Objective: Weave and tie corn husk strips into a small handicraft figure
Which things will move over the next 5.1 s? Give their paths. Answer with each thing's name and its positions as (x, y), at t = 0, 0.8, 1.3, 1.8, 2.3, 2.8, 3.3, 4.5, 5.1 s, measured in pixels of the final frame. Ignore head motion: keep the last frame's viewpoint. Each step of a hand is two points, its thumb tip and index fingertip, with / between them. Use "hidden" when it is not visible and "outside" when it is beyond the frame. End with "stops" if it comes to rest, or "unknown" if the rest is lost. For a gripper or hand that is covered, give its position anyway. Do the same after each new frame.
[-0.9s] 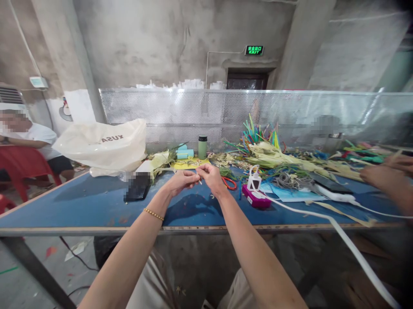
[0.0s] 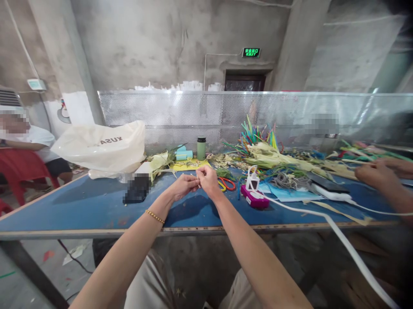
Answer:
left hand: (204, 182)/(199, 188) (197, 177)/(196, 177) (198, 178)/(194, 180) (197, 178)/(195, 179) (196, 177)/(197, 177) (194, 172)/(194, 172) (195, 170)/(192, 177) (194, 169)/(189, 176) (196, 173)/(194, 178)

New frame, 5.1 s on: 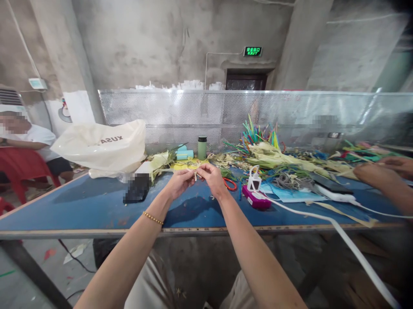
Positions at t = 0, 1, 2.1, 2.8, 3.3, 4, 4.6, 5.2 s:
left hand: (197, 172)/(195, 178) (195, 177)/(194, 181) (200, 179)/(198, 179) (200, 181)/(198, 183) (198, 174)/(199, 182) (201, 181)/(198, 182) (200, 177)/(200, 183) (195, 173)/(194, 172)

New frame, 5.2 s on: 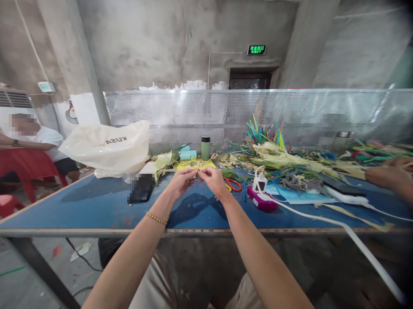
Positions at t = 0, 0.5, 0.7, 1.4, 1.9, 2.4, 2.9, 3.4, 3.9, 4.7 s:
right hand: (198, 173)/(199, 177) (196, 175)/(199, 179) (199, 171)/(201, 176) (205, 167)/(202, 169) (199, 174)/(199, 173) (198, 174)/(199, 174) (200, 175)/(200, 176) (202, 175)/(200, 176) (210, 164)/(208, 167) (194, 179)/(194, 186)

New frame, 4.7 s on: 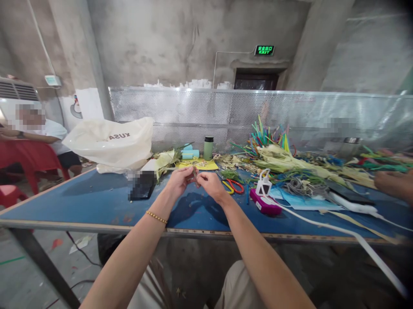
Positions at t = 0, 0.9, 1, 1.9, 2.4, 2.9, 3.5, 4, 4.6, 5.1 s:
small woven corn husk figure: (195, 174) (197, 170) (199, 170) (200, 172) (199, 171) (201, 172) (200, 173) (201, 177) (199, 170) (167, 143)
left hand: (195, 168)/(195, 170) (198, 168)/(198, 170) (200, 170)/(199, 171) (203, 175)/(202, 175) (202, 173)/(201, 171) (204, 176)/(204, 174) (202, 177)/(203, 176) (204, 180)/(201, 183) (204, 171)/(202, 178) (173, 144)/(174, 145)
right hand: (197, 179)/(196, 185) (206, 174)/(203, 174) (209, 170)/(206, 168) (203, 173)/(202, 175) (200, 172)/(200, 172) (203, 172)/(205, 174) (202, 171)/(203, 172) (206, 168)/(208, 173) (201, 169)/(200, 171) (200, 155)/(199, 159)

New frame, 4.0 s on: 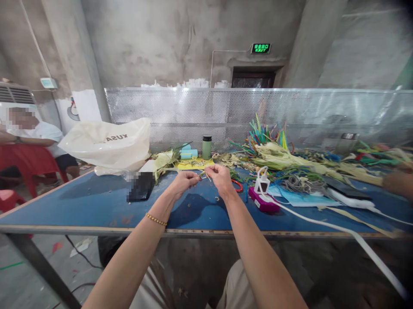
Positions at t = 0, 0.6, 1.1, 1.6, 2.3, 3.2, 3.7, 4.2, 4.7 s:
small woven corn husk figure: (199, 176) (197, 170) (164, 143) (175, 146) (165, 163) (180, 188) stops
short pale corn husk strip: hidden hidden (189, 178) (189, 178) hidden (193, 162) (193, 162) (189, 163) (190, 169)
left hand: (203, 179)/(200, 182) (202, 170)/(200, 177) (170, 144)/(171, 145) (179, 146)/(179, 145) (169, 161)/(167, 162) (193, 166)/(191, 170) (193, 165)/(192, 166) (190, 164)/(189, 165) (190, 167)/(191, 172)
right hand: (205, 168)/(206, 172) (199, 168)/(198, 171) (198, 154)/(198, 158) (210, 149)/(209, 152) unknown

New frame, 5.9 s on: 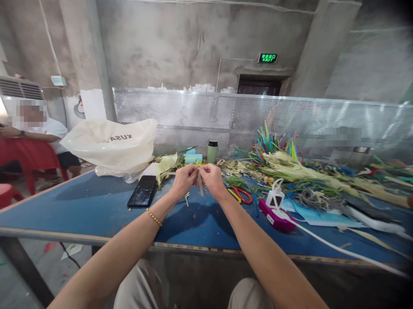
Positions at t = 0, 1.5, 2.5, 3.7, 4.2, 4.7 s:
scissors with red and yellow handles: (238, 194) (238, 194) (238, 194) (206, 175) (203, 177) (213, 171)
short pale corn husk strip: (200, 182) (195, 171) (196, 175) (172, 166) (183, 168) (183, 165)
left hand: (198, 172)/(200, 176) (194, 174)/(195, 171) (196, 176)/(193, 176) (173, 162)/(170, 166) (184, 165)/(180, 170) (183, 165)/(179, 170)
right hand: (200, 170)/(200, 172) (197, 172)/(194, 174) (217, 178)/(208, 175) (199, 175)/(202, 175) (191, 178)/(197, 174) (205, 167)/(209, 169)

